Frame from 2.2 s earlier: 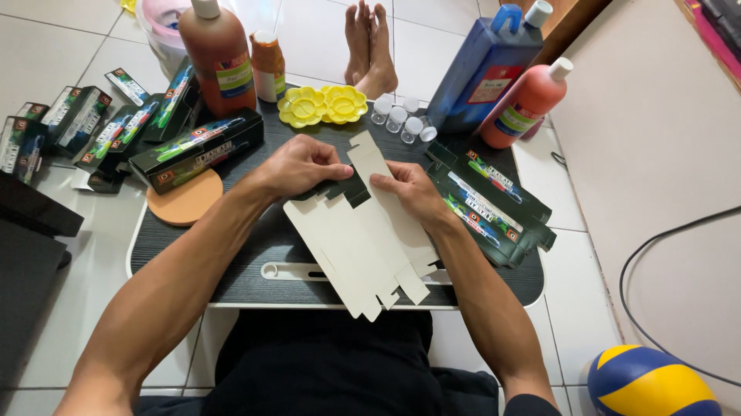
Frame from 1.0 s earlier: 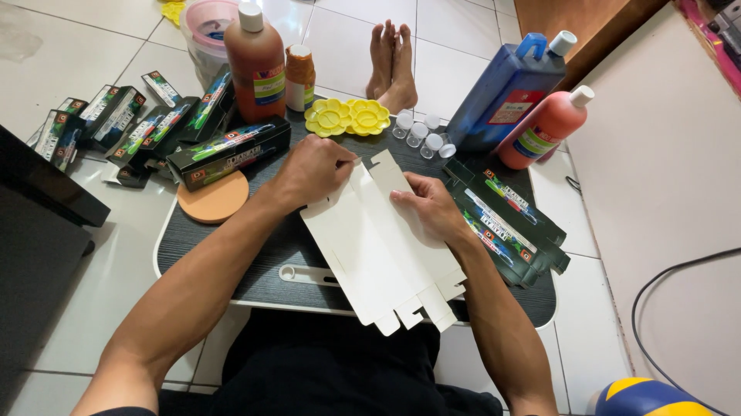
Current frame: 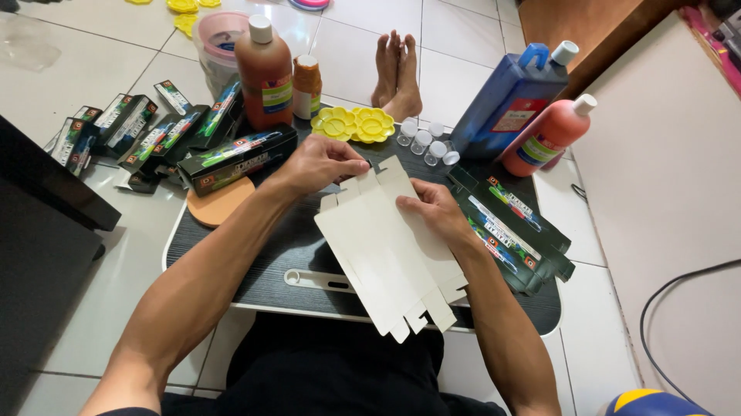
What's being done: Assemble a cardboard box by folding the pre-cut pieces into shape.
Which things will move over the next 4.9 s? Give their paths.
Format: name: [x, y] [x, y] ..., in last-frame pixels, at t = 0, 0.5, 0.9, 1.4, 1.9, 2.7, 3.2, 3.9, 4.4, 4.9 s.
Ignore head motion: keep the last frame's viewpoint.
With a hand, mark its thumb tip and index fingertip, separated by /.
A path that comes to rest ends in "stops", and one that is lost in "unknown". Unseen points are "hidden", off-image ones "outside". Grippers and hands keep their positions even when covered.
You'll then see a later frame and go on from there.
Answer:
white and dark green cardboard box blank: [388, 250] [386, 249] [387, 249] [385, 247] [383, 253] [380, 246] [377, 253] [379, 195] [374, 201] [365, 202]
left hand: [366, 167]/[365, 161] [365, 165]/[365, 163] [365, 166]/[365, 163] [368, 162]/[367, 157] [379, 186]/[372, 175] [396, 181]/[393, 177] [398, 183]/[397, 177] [397, 133]/[383, 87] [364, 169]/[366, 152] [348, 154]/[349, 130]
right hand: [392, 200]/[386, 188] [392, 200]/[385, 188] [391, 200]/[383, 190] [392, 199]/[386, 186] [390, 203]/[384, 200] [394, 191]/[391, 191] [386, 202]/[387, 205] [423, 168]/[426, 159] [474, 153]/[473, 130] [432, 189]/[430, 173]

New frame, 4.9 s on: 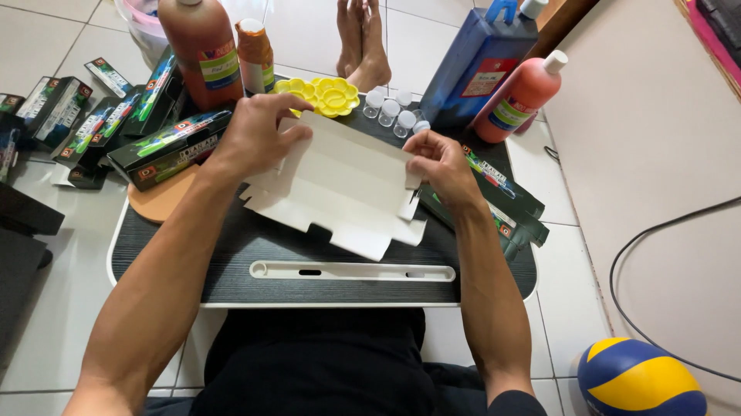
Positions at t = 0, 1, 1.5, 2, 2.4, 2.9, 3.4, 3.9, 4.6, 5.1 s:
white and dark green cardboard box blank: [336, 183] [342, 220] [346, 222] [341, 230] [341, 234] [348, 237] [357, 232] [363, 241] [364, 251] [366, 238]
left hand: [312, 131]/[311, 104] [339, 133]/[340, 127] [349, 152]/[348, 151] [344, 156]/[343, 159] [344, 158]/[342, 165] [351, 170]/[346, 145] [346, 169]/[342, 156] [353, 174]/[348, 174] [353, 186]/[346, 192] [343, 184]/[342, 165]
right hand: [406, 164]/[403, 146] [364, 191]/[355, 168] [366, 187]/[355, 164] [362, 195]/[349, 176] [360, 198]/[349, 182] [358, 181]/[363, 187] [370, 154]/[370, 160] [373, 161]/[372, 167] [365, 171]/[364, 177] [378, 162]/[378, 166]

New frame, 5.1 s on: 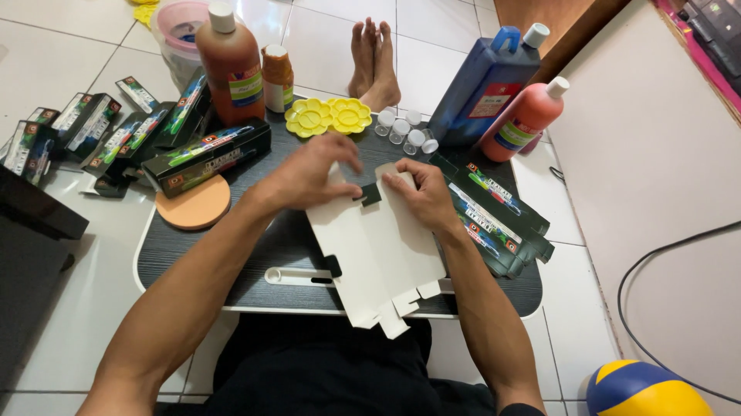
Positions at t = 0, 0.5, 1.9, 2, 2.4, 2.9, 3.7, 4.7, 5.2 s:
left hand: [356, 195]/[355, 177] [347, 190]/[350, 150] [354, 197]/[356, 176] [354, 195]/[356, 178] [354, 198]/[359, 181] [374, 215]/[373, 166] [361, 172]/[347, 183] [355, 178]/[356, 165] [360, 172]/[359, 164]
right hand: [388, 175]/[388, 179] [378, 189]/[380, 179] [387, 179]/[392, 182] [388, 179]/[392, 182] [384, 183]/[388, 186] [393, 174]/[400, 177] [383, 185]/[389, 187] stops

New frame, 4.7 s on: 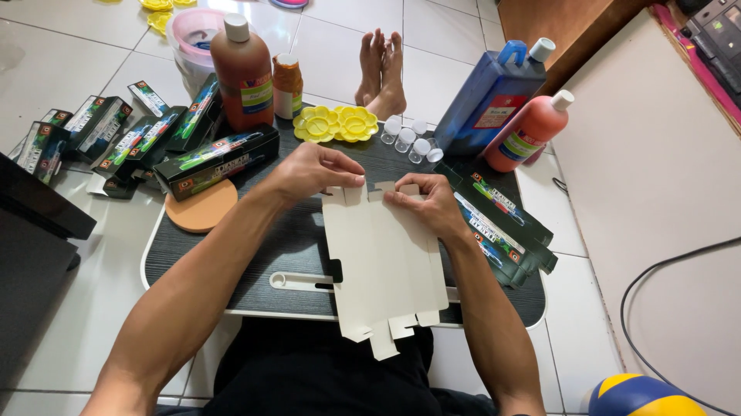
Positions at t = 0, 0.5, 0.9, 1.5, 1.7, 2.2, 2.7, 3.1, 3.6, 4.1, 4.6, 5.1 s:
white and dark green cardboard box blank: [384, 261] [384, 261] [385, 257] [384, 234] [382, 233] [388, 239] [388, 244] [389, 246] [387, 244] [384, 241] [375, 206] [379, 187]
left hand: [362, 183]/[363, 171] [367, 177]/[366, 170] [365, 183]/[366, 170] [358, 188]/[356, 170] [356, 175]/[358, 161] [358, 177]/[364, 167] [361, 175]/[358, 178] [356, 187]/[355, 186] [363, 183]/[361, 178] [363, 176]/[368, 157] [361, 168]/[360, 163] [355, 174]/[358, 146]
right hand: [390, 195]/[391, 198] [390, 194]/[392, 198] [390, 191]/[394, 195] [402, 178]/[408, 181] [404, 176]/[411, 180] [406, 175]/[414, 180] [403, 178]/[411, 183] [404, 178]/[413, 182] [407, 177]/[415, 180] [401, 181]/[408, 182] [420, 165]/[426, 169] [415, 161]/[416, 161]

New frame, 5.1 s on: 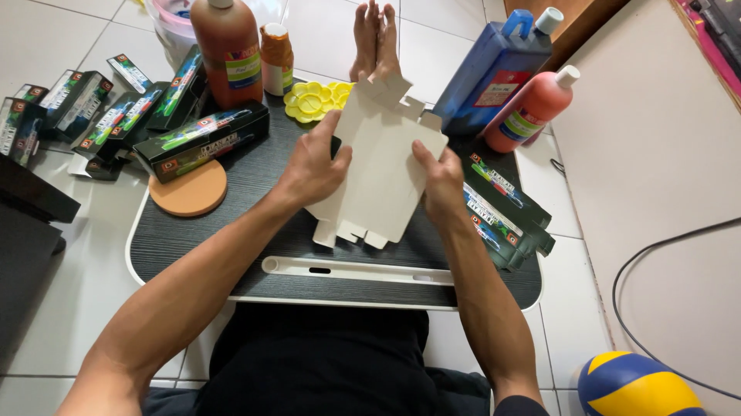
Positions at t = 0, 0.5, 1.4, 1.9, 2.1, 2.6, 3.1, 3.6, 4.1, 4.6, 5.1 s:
white and dark green cardboard box blank: [376, 165] [383, 159] [384, 153] [381, 164] [380, 170] [371, 154] [380, 177] [395, 162] [393, 175] [385, 182] [397, 174]
left hand: [351, 151]/[354, 121] [375, 148]/[369, 108] [382, 136]/[361, 154] [409, 186]/[386, 161] [400, 185]/[403, 173] [399, 150]/[389, 170] [395, 194]/[389, 208] [380, 198]/[378, 189] [382, 170]/[388, 145] [378, 203]/[374, 191] [373, 218]/[372, 205]
right hand: [414, 138]/[414, 137] [409, 136]/[411, 141] [395, 133]/[404, 137] [406, 124]/[395, 136] [411, 130]/[394, 126] [413, 138]/[394, 108] [409, 124]/[414, 123] [449, 116]/[446, 115] [446, 119]/[444, 117] [427, 123]/[423, 133] [446, 124]/[439, 132]

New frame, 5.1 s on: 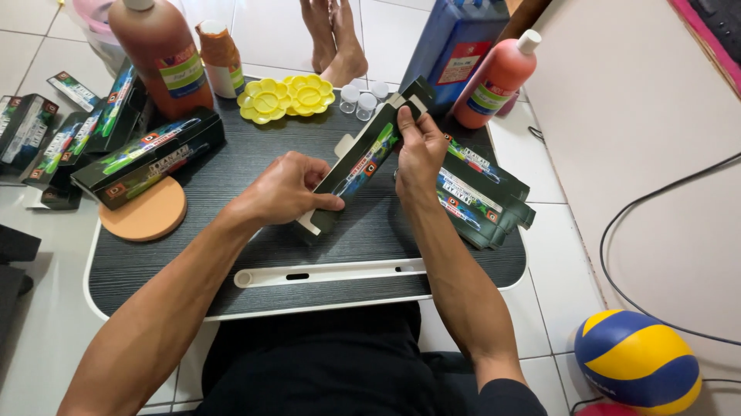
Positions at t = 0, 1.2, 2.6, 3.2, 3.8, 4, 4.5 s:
white and dark green cardboard box blank: [362, 162] [336, 164] [342, 200] [331, 196] [343, 200] [345, 197] [350, 206]
left hand: [343, 210]/[340, 197] [340, 150]/[328, 126] [333, 138]/[323, 110] [322, 130]/[313, 107] [312, 132]/[328, 112] [313, 132]/[330, 112] [323, 138]/[333, 123]
right hand: [406, 104]/[401, 113] [362, 133]/[380, 93] [345, 127]/[349, 117] [342, 125]/[342, 114] [353, 120]/[354, 111] [358, 120]/[359, 110] [355, 132]/[352, 123]

